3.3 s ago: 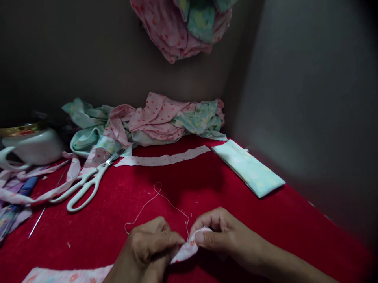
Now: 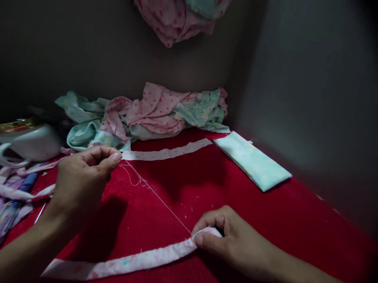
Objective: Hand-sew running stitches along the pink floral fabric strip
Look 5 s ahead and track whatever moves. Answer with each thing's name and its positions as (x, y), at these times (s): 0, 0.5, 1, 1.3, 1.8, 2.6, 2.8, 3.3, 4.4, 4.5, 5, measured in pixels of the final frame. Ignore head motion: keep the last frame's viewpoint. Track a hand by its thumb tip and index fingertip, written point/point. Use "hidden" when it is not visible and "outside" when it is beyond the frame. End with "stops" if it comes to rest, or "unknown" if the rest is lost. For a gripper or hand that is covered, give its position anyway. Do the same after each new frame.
pink floral fabric strip: (139, 261) (120, 259) (118, 260) (119, 260) (120, 260) (120, 260) (122, 259) (125, 261) (184, 248) (182, 248) (143, 257)
sewing needle with white thread: (124, 159) (192, 234) (193, 233) (193, 233) (194, 233) (193, 235) (192, 231) hidden (191, 226) (189, 225) (149, 176)
left hand: (121, 152)/(119, 160) (191, 233)/(192, 254) (191, 241)/(205, 253) (191, 241)/(205, 254) (190, 240)/(204, 255) (192, 243)/(195, 256) (191, 239)/(188, 247) (194, 230)/(196, 242) (187, 227)/(194, 238) (184, 226)/(183, 241) (152, 169)/(141, 183)
right hand: (198, 240)/(192, 247) (206, 235)/(201, 242) (206, 235)/(202, 241) (207, 235)/(201, 242) (205, 235)/(200, 240) (200, 244)/(194, 247) (199, 241)/(192, 246) (192, 244)/(193, 252) (203, 241)/(191, 251) (203, 240)/(192, 249) (201, 239)/(191, 247)

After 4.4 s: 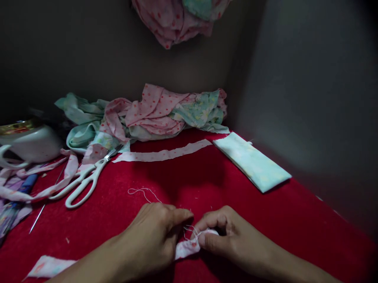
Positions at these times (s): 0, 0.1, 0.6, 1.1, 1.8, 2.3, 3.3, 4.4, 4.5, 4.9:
pink floral fabric strip: (182, 250) (180, 251) (141, 260) (179, 245) (106, 268) (105, 268) (104, 268) (178, 245) stops
sewing needle with white thread: (189, 228) (188, 227) (148, 177) (170, 216) (185, 237) (184, 237) stops
left hand: (185, 229)/(193, 241) (183, 228)/(181, 243) (151, 171)/(140, 185) (165, 249)/(157, 267) (174, 238)/(184, 254) (171, 235)/(175, 258) (171, 237)/(174, 261) (170, 237)/(175, 255) (170, 237)/(175, 255) (173, 236)/(177, 256)
right hand: (202, 243)/(189, 253) (202, 242)/(190, 252) (200, 241)/(190, 249) (200, 237)/(196, 244) (195, 238)/(189, 243) (195, 241)/(190, 245) (195, 236)/(190, 244) stops

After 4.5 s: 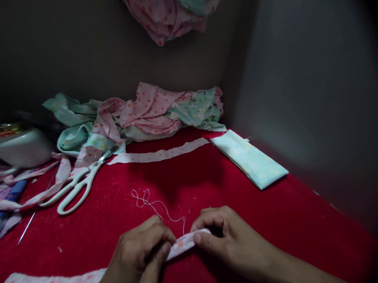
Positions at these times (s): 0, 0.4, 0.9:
right hand: (197, 236)/(189, 245) (195, 237)/(189, 245) (190, 243)/(184, 251)

